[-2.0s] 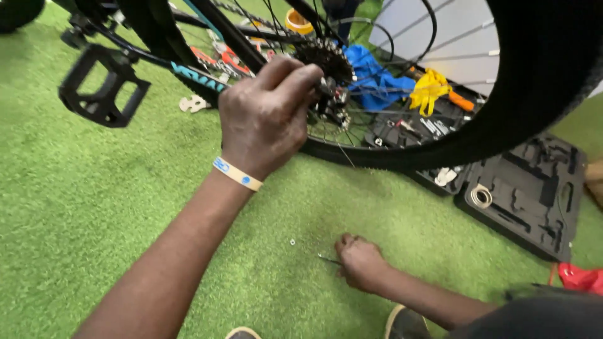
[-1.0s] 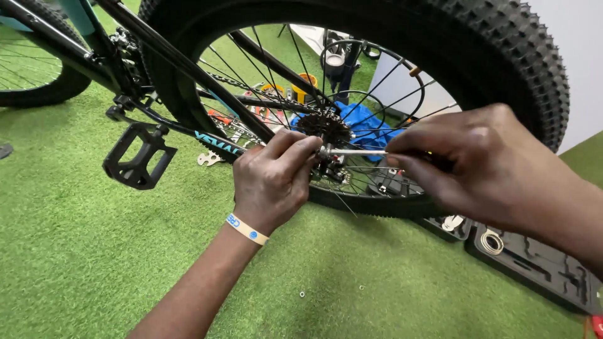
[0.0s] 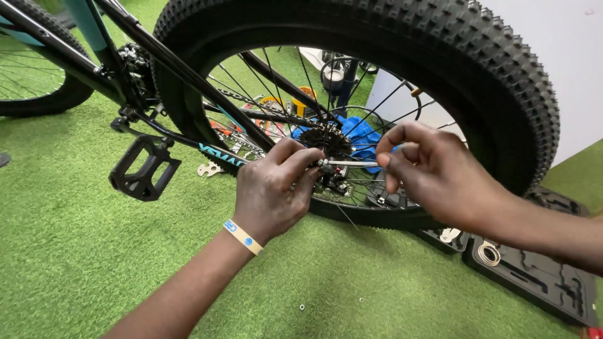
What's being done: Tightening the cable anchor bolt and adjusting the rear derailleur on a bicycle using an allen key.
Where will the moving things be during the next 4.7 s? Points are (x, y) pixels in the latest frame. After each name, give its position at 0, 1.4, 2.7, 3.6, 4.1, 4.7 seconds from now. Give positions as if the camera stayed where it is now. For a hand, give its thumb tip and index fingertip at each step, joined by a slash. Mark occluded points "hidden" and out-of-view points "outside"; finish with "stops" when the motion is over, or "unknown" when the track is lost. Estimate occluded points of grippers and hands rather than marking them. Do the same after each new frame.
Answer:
allen key: (356, 164) (343, 161) (335, 162) (337, 166) (330, 164) (331, 162)
right hand: (382, 158)/(378, 164) (361, 171)/(374, 152) (331, 173)/(361, 164) (331, 189)/(346, 159) (329, 171)/(348, 162) (339, 177)/(347, 166)

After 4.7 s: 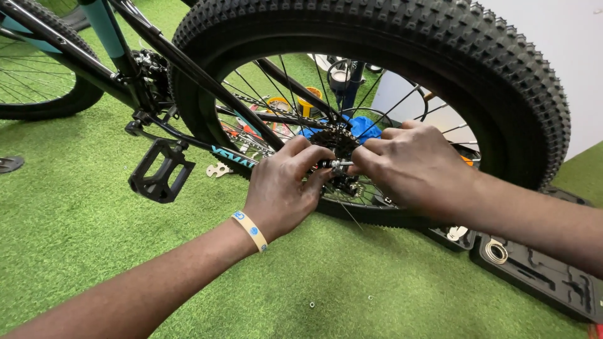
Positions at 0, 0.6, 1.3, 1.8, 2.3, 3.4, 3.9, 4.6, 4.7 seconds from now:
allen key: (348, 163) (347, 164) (353, 163) (352, 167) (353, 164) (352, 165) (375, 170) (383, 201) (378, 201)
right hand: (355, 177)/(363, 166) (352, 171)/(372, 161) (351, 169)/(368, 156) (352, 190)/(374, 168) (354, 169)/(380, 165) (367, 163)/(373, 162) (368, 182)/(386, 191) (360, 201)/(363, 196) (359, 204)/(364, 197)

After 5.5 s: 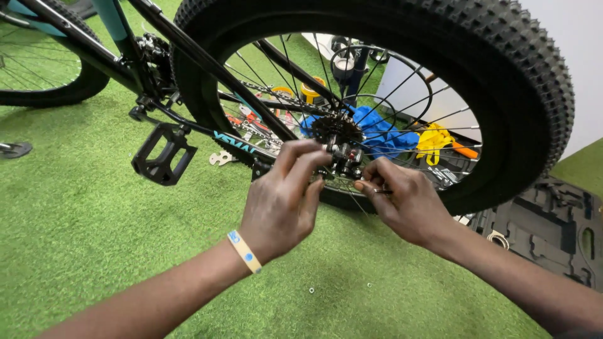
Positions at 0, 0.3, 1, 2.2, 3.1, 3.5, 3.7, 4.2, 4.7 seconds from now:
allen key: (383, 191) (393, 196) (400, 212) hidden (364, 255) (365, 255) (366, 254) (369, 254) (392, 206)
small metal washer: (312, 290) (312, 290) (311, 291) (342, 273) (344, 262) (344, 262) (344, 263) (344, 260) hidden
left hand: (317, 179)/(331, 158) (311, 268)/(310, 265) (311, 295)/(310, 289) (342, 279)/(343, 267) (344, 269)/(342, 260) (346, 267)/(346, 258) (346, 266)/(345, 262) (344, 267)/(345, 258) (330, 242)/(333, 243)
right hand: (362, 188)/(368, 181) (369, 196)/(373, 193) (376, 210)/(376, 215) (374, 285)/(370, 288) (346, 269)/(348, 263) (348, 266)/(349, 264) (348, 266)/(351, 264) (345, 266)/(347, 262) (369, 216)/(367, 213)

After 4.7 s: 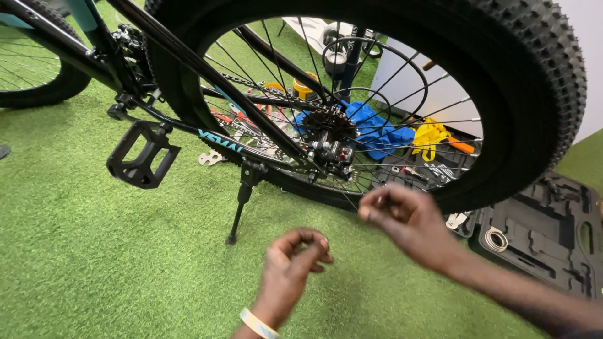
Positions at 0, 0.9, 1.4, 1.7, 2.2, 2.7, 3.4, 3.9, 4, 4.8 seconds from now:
allen key: (388, 204) (375, 181) (380, 186) (377, 186) (383, 185) stops
left hand: (324, 243)/(327, 245) (382, 204)/(387, 213) (347, 188)/(340, 182) (343, 188)/(336, 182) (348, 186)/(337, 183) stops
right hand: (365, 215)/(362, 212) (367, 177)/(350, 175) (361, 177)/(354, 177) (358, 180)/(352, 178) (361, 177)/(356, 177) (366, 176)/(364, 178) (372, 172)/(372, 171) (371, 171)/(370, 171) (371, 172)/(369, 169) (376, 171)/(373, 170)

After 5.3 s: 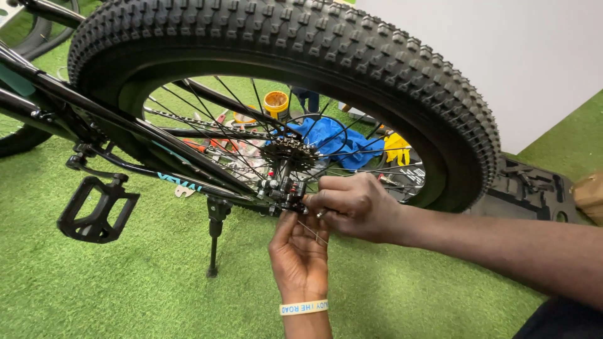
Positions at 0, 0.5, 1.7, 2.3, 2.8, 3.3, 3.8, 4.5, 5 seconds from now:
right hand: (315, 207)/(311, 205) (327, 206)/(309, 201) (319, 207)/(315, 204) (312, 206)/(313, 203) (324, 206)/(313, 202) (322, 205)/(313, 203) (310, 207)/(311, 202) stops

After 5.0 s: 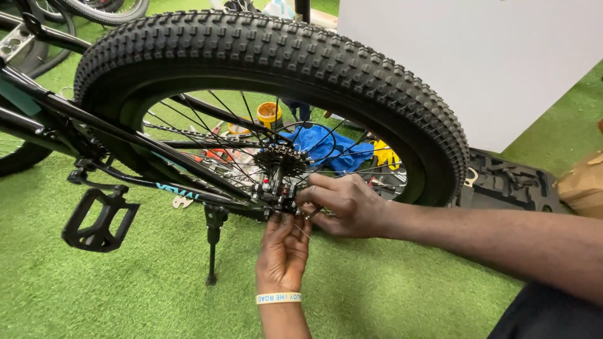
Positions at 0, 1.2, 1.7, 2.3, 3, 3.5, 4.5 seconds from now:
right hand: (303, 205)/(301, 202) (302, 202)/(303, 200) (309, 206)/(302, 202) (305, 203)/(305, 199) (304, 201)/(305, 200) (307, 201)/(305, 199) (316, 202)/(306, 199)

